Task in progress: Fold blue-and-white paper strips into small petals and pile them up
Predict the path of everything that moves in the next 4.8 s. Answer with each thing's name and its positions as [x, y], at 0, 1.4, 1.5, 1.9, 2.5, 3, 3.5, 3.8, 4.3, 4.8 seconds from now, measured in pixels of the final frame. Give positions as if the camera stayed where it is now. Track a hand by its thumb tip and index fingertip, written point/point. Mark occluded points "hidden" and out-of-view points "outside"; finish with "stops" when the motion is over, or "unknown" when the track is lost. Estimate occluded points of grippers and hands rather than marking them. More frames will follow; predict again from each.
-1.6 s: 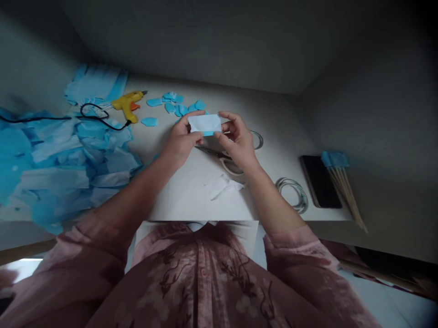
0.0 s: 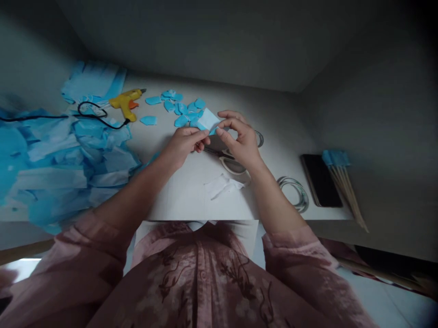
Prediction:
blue-and-white paper piece: [209, 121] [217, 127] [217, 127] [216, 136] [212, 137] [210, 136] [212, 134] [215, 131] [214, 132] [213, 134]
left hand: [210, 132]/[207, 142] [210, 128]/[208, 134] [210, 126]/[209, 134] [213, 133]/[211, 142] [210, 129]/[208, 141] [207, 126]/[205, 135] [209, 121]/[204, 138] [211, 120]/[206, 136] [210, 127]/[207, 137] [209, 129]/[206, 135]
right hand: [215, 130]/[216, 132] [211, 132]/[212, 126] [212, 132]/[213, 126] [216, 128]/[216, 120] [217, 135]/[212, 134] [219, 125]/[213, 119] [213, 130]/[218, 136] [216, 127]/[220, 134] [214, 129]/[219, 136] [212, 130]/[216, 138]

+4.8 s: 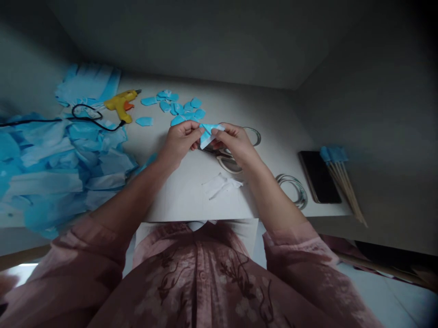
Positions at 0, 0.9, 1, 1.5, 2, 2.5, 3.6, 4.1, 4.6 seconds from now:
blue-and-white paper piece: [209, 133] [207, 135] [207, 134] [209, 133] [206, 134] [210, 134] [204, 121] [204, 121] [208, 124]
right hand: [208, 130]/[212, 137] [206, 131]/[212, 138] [207, 129]/[212, 138] [209, 131]/[214, 138] [206, 130]/[211, 140] [207, 135]/[211, 139] [206, 133]/[202, 134] [206, 128]/[211, 130] [206, 130]/[211, 130]

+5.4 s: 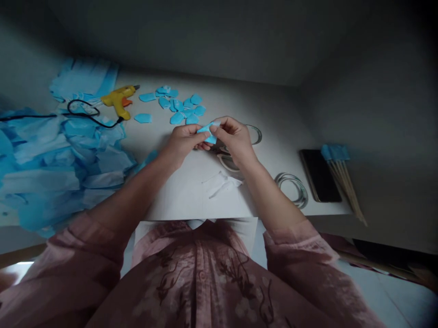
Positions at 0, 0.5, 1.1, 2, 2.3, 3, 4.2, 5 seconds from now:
left hand: [211, 134]/[209, 137] [210, 129]/[208, 132] [208, 129]/[206, 132] [211, 134]/[209, 137] [210, 130]/[206, 135] [211, 124]/[206, 130] [207, 126]/[205, 129] [207, 126]/[203, 131]
right hand: [209, 126]/[212, 128] [215, 127]/[205, 125] [217, 127]/[205, 123] [212, 128]/[207, 108] [217, 128]/[203, 112] [218, 128]/[202, 114] [208, 125]/[213, 134] [209, 127]/[213, 136]

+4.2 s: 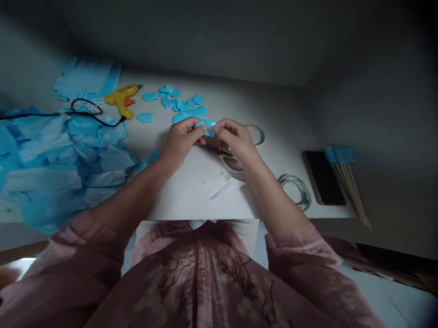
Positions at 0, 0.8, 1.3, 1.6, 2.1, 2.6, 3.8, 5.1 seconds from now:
left hand: [209, 126]/[207, 129] [209, 126]/[205, 131] [210, 127]/[206, 131] [210, 127]/[207, 132] [214, 127]/[208, 134] [209, 115]/[209, 131] [200, 120]/[195, 128] [208, 128]/[206, 134]
right hand: [211, 125]/[215, 135] [212, 127]/[216, 136] [206, 129]/[217, 139] [205, 134]/[218, 140] [212, 128]/[216, 134] [217, 122]/[221, 127] [219, 122]/[214, 123] [220, 121]/[214, 119]

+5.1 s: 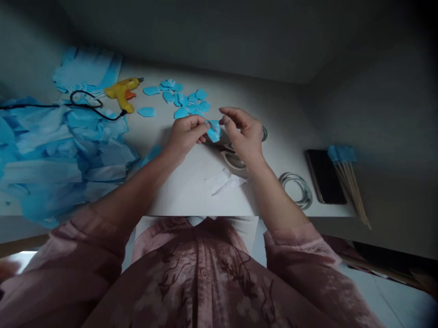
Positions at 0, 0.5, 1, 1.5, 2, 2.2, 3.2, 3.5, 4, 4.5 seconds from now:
right hand: [224, 117]/[218, 115] [212, 125]/[215, 124] [218, 122]/[215, 124] [217, 122]/[214, 118] [222, 117]/[216, 114] [220, 116]/[216, 120] [212, 128]/[212, 122] [219, 121]/[214, 117] [219, 121]/[214, 118] [217, 119]/[215, 114]

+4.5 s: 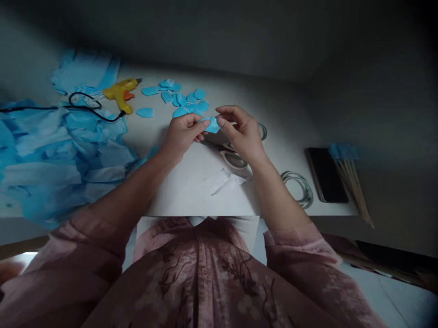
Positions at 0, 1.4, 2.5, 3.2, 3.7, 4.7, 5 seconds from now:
left hand: [210, 122]/[207, 127] [208, 127]/[207, 127] [212, 127]/[208, 128] [212, 127]/[208, 128] [211, 111]/[208, 124] [213, 128]/[207, 130] [213, 128]/[207, 129]
right hand: [215, 118]/[214, 114] [211, 124]/[216, 131] [215, 123]/[213, 124] [215, 127]/[215, 126] [219, 119]/[220, 120] [211, 129]/[210, 125] [213, 129]/[214, 129]

